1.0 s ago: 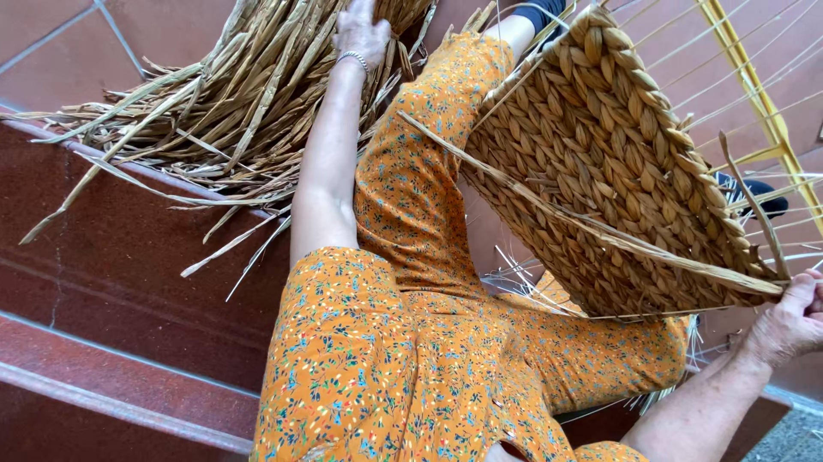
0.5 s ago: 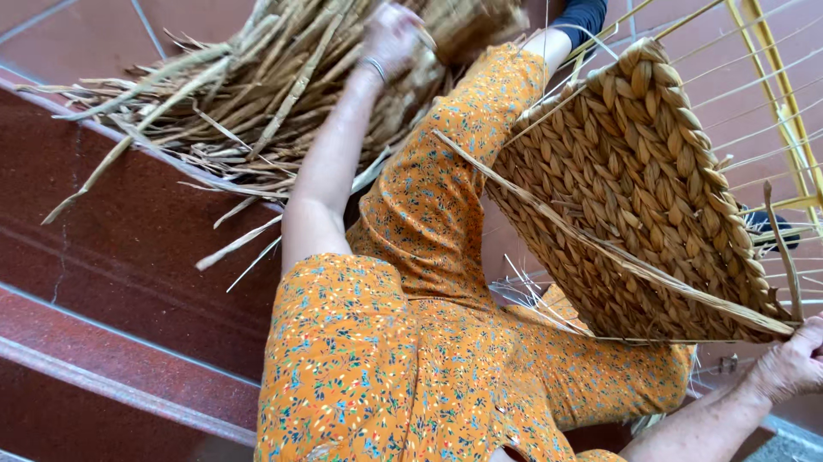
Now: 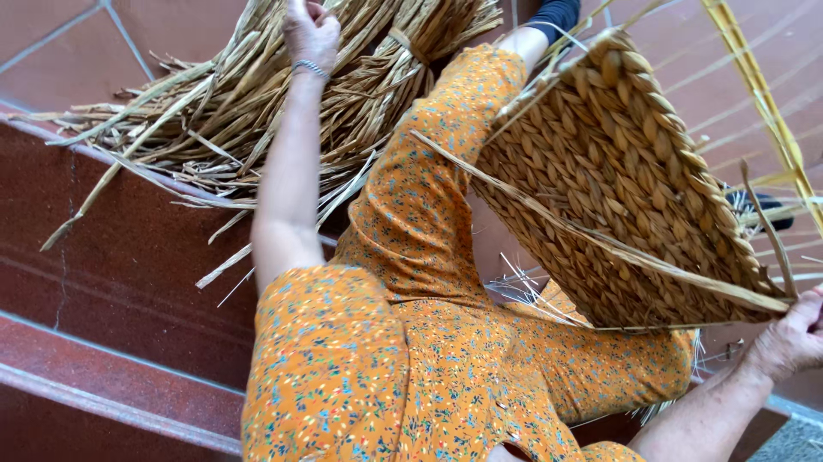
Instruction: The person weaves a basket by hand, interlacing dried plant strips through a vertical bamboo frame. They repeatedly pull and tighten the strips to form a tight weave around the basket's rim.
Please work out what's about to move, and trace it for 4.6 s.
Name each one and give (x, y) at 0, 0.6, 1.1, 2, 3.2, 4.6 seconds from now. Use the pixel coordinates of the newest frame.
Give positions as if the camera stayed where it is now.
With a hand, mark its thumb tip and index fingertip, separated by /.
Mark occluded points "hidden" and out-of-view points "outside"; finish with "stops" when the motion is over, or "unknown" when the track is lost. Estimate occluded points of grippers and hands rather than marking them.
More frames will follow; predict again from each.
woven basket on yellow frame: (630, 193) (589, 194) (616, 182) (616, 175) (625, 176) (614, 183)
dried plant strip: hidden (664, 216) (603, 181) (606, 161) (713, 89) (622, 237)
dried plant strip: (598, 240) (553, 209) (500, 180) (497, 185) (578, 173) (581, 138)
right hand: (816, 296)/(806, 288) (760, 287)/(767, 287) (737, 280)/(743, 289) (756, 252)/(772, 255) (753, 260)/(751, 253) (744, 235)/(743, 249)

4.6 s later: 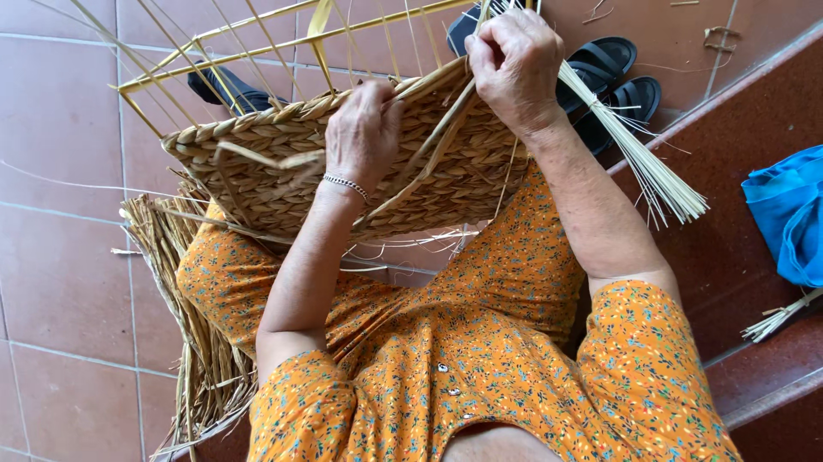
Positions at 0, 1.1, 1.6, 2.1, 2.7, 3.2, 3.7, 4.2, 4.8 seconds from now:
dried plant strip: (424, 148) (320, 169) (326, 235) (405, 161) (382, 91) (354, 132) (353, 135) (372, 106) (296, 132)
dried plant strip: (296, 160) (302, 84) (298, 86) (276, 156) (254, 175) (283, 161) (263, 225) (371, 177) (389, 144)
left hand: (404, 105)/(391, 91) (438, 44)/(425, 16) (456, 127)/(459, 108) (388, 102)/(387, 90) (353, 89)/(347, 76) (436, 35)/(424, 33) (397, 132)/(417, 97) (344, 117)/(349, 111) (369, 158)/(367, 151)
right hand: (474, 37)/(485, 44) (471, 55)/(467, 46) (447, 62)/(452, 56) (443, 49)/(458, 53) (443, 85)/(435, 68) (448, 61)/(445, 55) (429, 59)/(428, 55) (435, 53)/(435, 61) (421, 57)/(413, 53)

